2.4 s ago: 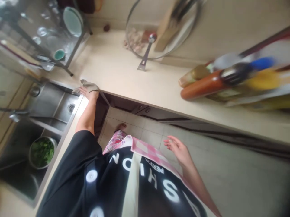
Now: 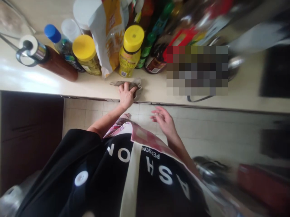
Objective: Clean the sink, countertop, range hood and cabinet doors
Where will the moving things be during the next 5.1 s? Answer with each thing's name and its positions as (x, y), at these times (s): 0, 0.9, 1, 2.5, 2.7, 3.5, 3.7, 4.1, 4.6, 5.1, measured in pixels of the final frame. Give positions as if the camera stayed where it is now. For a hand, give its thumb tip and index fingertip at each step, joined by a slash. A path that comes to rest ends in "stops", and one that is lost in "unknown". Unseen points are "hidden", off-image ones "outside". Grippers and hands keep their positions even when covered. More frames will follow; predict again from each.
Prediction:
gray cleaning cloth: (130, 86) (140, 84) (138, 83) (122, 72) (127, 73) (149, 105) (189, 116) (267, 77) (187, 65) (183, 66)
tall yellow bottle with yellow cap: (131, 52) (120, 57) (112, 72) (102, 77) (105, 74) (113, 62) (117, 57) stops
steel oil pot with lid and handle: (203, 70) (203, 70) (203, 70) (203, 70) (203, 70) (203, 70) (203, 70) (199, 70) (188, 78) (189, 80)
left hand: (134, 93)/(137, 88) (128, 69)/(107, 58) (123, 78)/(104, 69) (118, 85)/(97, 73) unknown
right hand: (155, 112)/(155, 107) (137, 95)/(135, 87) (135, 93)/(134, 85) (116, 79)/(115, 72) (124, 84)/(122, 79) (149, 108)/(146, 105) (193, 111)/(185, 110) (271, 80)/(261, 66) (183, 65)/(171, 69) (182, 67)/(172, 70)

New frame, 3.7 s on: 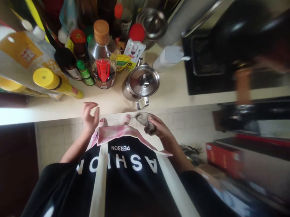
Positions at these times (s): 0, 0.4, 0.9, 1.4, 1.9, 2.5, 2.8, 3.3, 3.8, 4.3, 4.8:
gray cleaning cloth: (145, 121) (178, 88) (131, 81) (129, 82) (129, 79) (150, 91) (139, 99) (126, 94) (156, 85) (147, 90) (139, 99)
steel oil pot with lid and handle: (141, 84) (138, 86) (133, 92) (134, 94) (136, 92) (135, 89) (135, 87) (135, 86) (135, 89) stops
left hand: (99, 109)/(98, 105) (144, 109)/(135, 111) (128, 102)/(119, 112) (131, 100)/(121, 112) (131, 100)/(122, 112) (132, 100)/(125, 112) (132, 100)/(126, 110) (131, 101)/(126, 109) (136, 100)/(127, 110) stops
right hand: (145, 117)/(143, 116) (180, 90)/(173, 80) (128, 81)/(121, 85) (127, 83)/(122, 86) (128, 79)/(126, 80) (152, 95)/(144, 92) (143, 103)/(133, 101) (131, 104)/(123, 100) (161, 85)/(145, 80) (155, 92)/(141, 87) (149, 103)/(133, 103)

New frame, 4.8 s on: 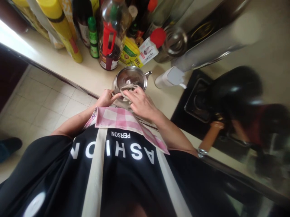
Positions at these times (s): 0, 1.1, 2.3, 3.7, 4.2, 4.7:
gray cleaning cloth: (128, 95) (140, 70) (128, 94) (145, 67) (145, 72) (148, 104)
steel oil pot with lid and handle: (130, 83) (128, 84) (104, 86) (117, 78) (122, 73) (128, 67)
left hand: (123, 94)/(113, 99) (117, 89)/(108, 95) (90, 90)/(82, 100) (104, 84)/(96, 93) unknown
right hand: (134, 103)/(122, 95) (140, 61)/(133, 61) (125, 95)/(124, 87) (140, 67)/(148, 62) (136, 75)/(141, 68) (145, 105)/(148, 100)

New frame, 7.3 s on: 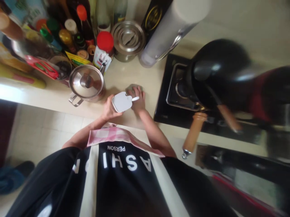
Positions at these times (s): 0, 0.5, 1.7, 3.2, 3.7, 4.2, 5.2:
gray cleaning cloth: (135, 92) (115, 70) (146, 76) hidden (155, 49) (168, 46) (167, 47)
small seasoning jar with white lid and spoon: (121, 102) (119, 108) (123, 66) stops
tall clear pitcher with white lid: (172, 31) (172, 31) (172, 31) (162, 31) (157, 34) (158, 32) (155, 34)
left hand: (124, 113)/(114, 95) (121, 120)/(112, 101) (139, 79)/(131, 60) (136, 53)/(131, 62) (131, 55)/(127, 62) (131, 55)/(127, 63) (128, 57)/(126, 62)
right hand: (130, 102)/(128, 95) (110, 76)/(110, 68) (141, 82)/(142, 76) unknown

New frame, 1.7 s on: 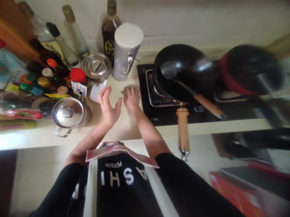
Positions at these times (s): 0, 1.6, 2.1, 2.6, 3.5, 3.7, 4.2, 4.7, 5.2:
gray cleaning cloth: (130, 90) hidden (129, 67) (138, 62) (138, 63) (128, 61) (130, 63) (132, 81) (134, 103)
tall clear pitcher with white lid: (126, 52) (118, 63) (117, 64) (117, 63) (116, 64) (116, 63) (117, 62) (119, 62) (119, 69)
left hand: (119, 97)/(106, 85) (107, 80)/(107, 86) (104, 82)/(104, 87) (104, 82)/(104, 88) (102, 84)/(103, 88) (102, 83)/(103, 88) (104, 80)/(104, 85) (108, 74)/(106, 81) (114, 81)/(106, 72)

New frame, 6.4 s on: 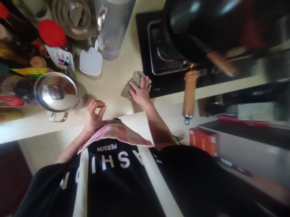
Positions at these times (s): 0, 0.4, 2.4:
gray cleaning cloth: (134, 84) (130, 83) (105, 95)
left hand: (105, 106)/(104, 108) (103, 109)/(103, 111) (92, 113)/(92, 113)
right hand: (133, 88)/(133, 80) (127, 85)/(130, 76) (108, 94)/(104, 89)

